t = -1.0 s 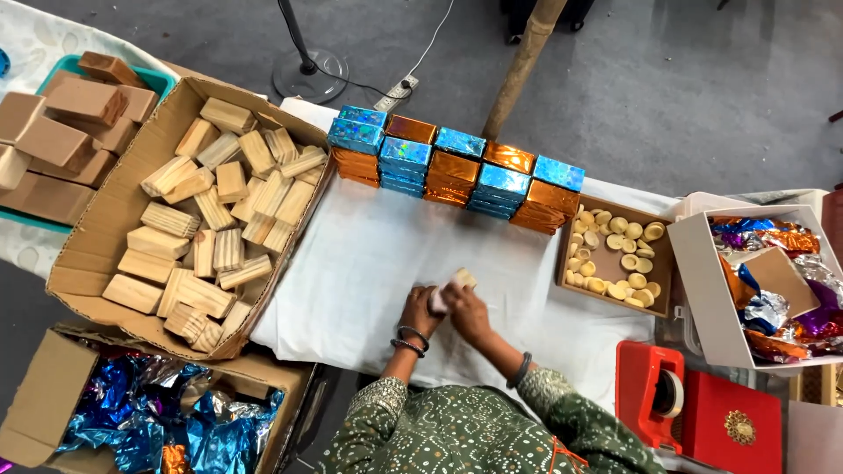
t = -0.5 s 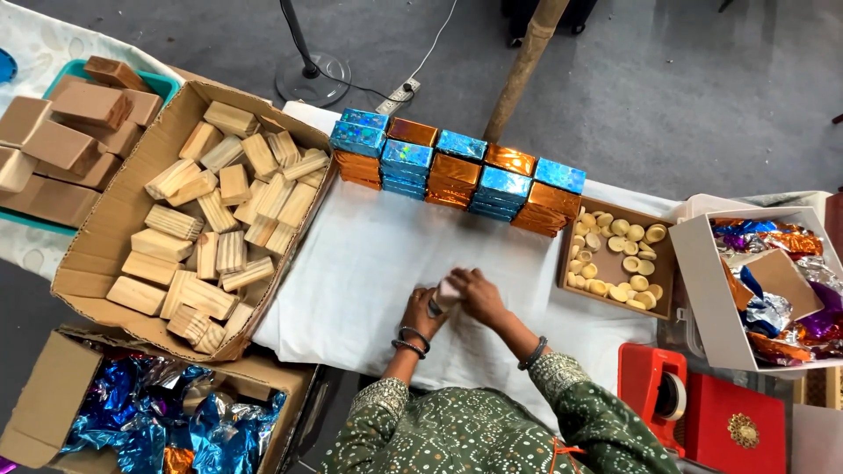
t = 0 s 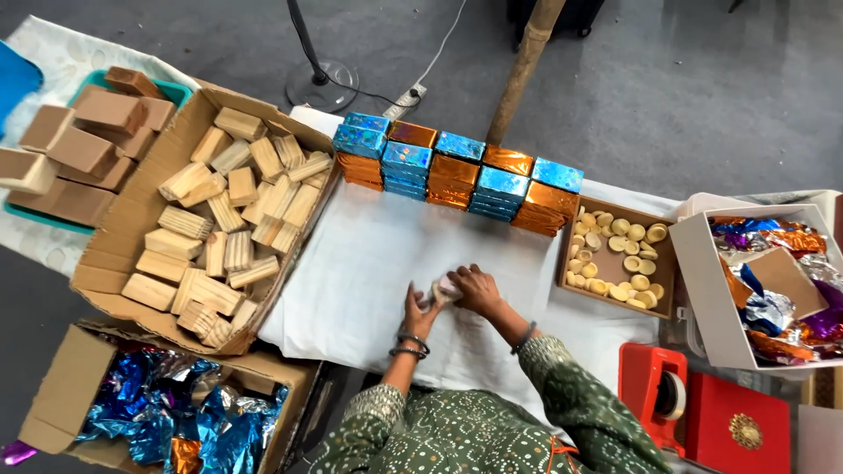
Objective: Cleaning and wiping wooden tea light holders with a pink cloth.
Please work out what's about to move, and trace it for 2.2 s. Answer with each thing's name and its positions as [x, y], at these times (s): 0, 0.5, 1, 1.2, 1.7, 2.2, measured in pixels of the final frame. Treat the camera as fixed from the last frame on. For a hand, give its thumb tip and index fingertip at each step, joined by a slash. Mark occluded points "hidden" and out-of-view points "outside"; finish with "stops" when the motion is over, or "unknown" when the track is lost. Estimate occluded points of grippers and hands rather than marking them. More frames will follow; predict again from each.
wooden block tea light holder: [436, 295] [438, 314] [454, 320] [455, 307] [472, 316] [480, 312]
pink cloth: [449, 290] [467, 300] [469, 297] [473, 307] [504, 318] [506, 316]
left hand: [446, 304]/[413, 281] [445, 298]/[436, 291] [466, 313]/[459, 301] [461, 293]/[460, 286] [462, 309]/[455, 297] [476, 320]/[458, 314]
right hand: [455, 303]/[449, 275] [461, 304]/[465, 290] [462, 299]/[464, 288] [464, 304]/[469, 299] [497, 312]/[500, 307] [503, 316]/[504, 306]

